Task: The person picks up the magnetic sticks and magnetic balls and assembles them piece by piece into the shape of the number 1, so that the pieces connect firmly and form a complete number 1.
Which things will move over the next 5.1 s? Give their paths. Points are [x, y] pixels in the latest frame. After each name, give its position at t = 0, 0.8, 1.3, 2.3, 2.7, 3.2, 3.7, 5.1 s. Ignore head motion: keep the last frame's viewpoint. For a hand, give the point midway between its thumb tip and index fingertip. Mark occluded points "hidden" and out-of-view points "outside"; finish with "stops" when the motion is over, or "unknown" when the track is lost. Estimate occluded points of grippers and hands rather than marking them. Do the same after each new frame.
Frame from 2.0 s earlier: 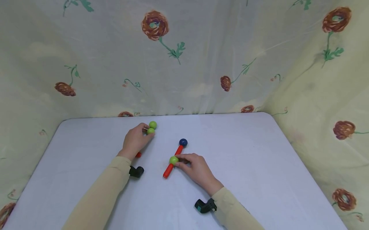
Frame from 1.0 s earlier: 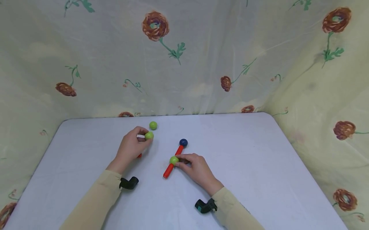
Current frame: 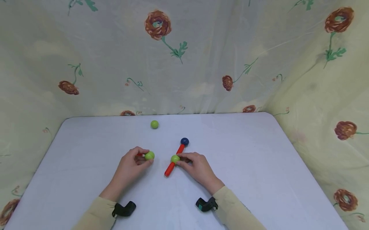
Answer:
green magnetic ball: [150, 156] [154, 172] [157, 176] [163, 179] stops
left hand: [157, 155] [161, 169] [164, 173] [168, 177] [169, 178] [169, 177] [169, 176] [147, 154]

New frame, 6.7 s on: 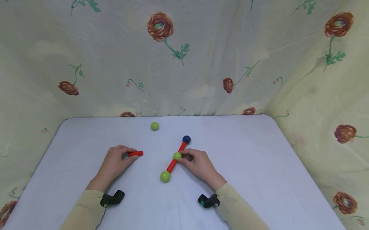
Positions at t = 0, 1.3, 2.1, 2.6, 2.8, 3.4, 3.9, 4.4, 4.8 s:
green magnetic ball: [165, 176] [165, 169] stops
red magnetic stick: [136, 153] [140, 163] [151, 172] [154, 175] [155, 176] stops
left hand: [143, 152] [148, 162] [158, 169] [161, 173] stops
right hand: [183, 155] [182, 149] [183, 149] [183, 149] [183, 149] [183, 149] [184, 152] [171, 166] [171, 166]

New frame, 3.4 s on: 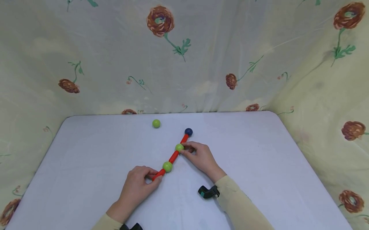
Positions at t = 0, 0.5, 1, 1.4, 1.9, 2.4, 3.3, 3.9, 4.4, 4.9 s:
left hand: [165, 172] [164, 172] [164, 172] [164, 173] [165, 175] [164, 174] [165, 174] [155, 139] [160, 123] [164, 124]
right hand: [185, 147] [186, 149] [173, 164] [173, 164] unknown

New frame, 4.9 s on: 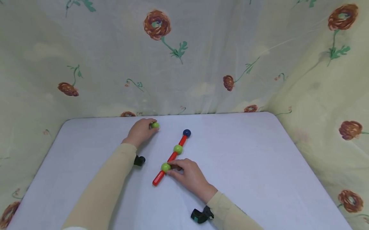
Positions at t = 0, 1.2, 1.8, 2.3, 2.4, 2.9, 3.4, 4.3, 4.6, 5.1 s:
green magnetic ball: [155, 126] [143, 138] [140, 152] [136, 164] [135, 167] [137, 176] [141, 181] [146, 188] [148, 188] [149, 188]
left hand: [163, 125] [151, 135] [148, 148] [144, 161] [143, 164] [145, 172] [148, 177] [152, 184] [154, 184] [155, 184]

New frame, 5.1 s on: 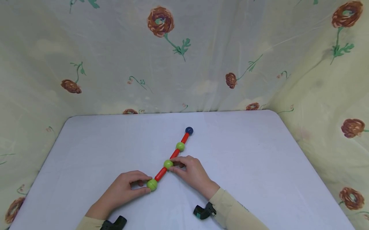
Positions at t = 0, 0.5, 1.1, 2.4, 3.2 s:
green magnetic ball: [168, 165] [168, 165] [170, 169] [164, 177] [164, 177]
red magnetic stick: [161, 174] [161, 174] [164, 181] [164, 190] [163, 190]
green magnetic ball: [152, 185] [154, 186] [158, 193] [163, 206] [162, 205]
chain of red sticks with blue and green balls: [180, 147] [180, 147] [179, 149] [165, 154] [165, 154]
left hand: [158, 181] [159, 182] [163, 189] [168, 202] [168, 200]
right hand: [174, 163] [174, 162] [185, 146] [171, 150] [170, 151]

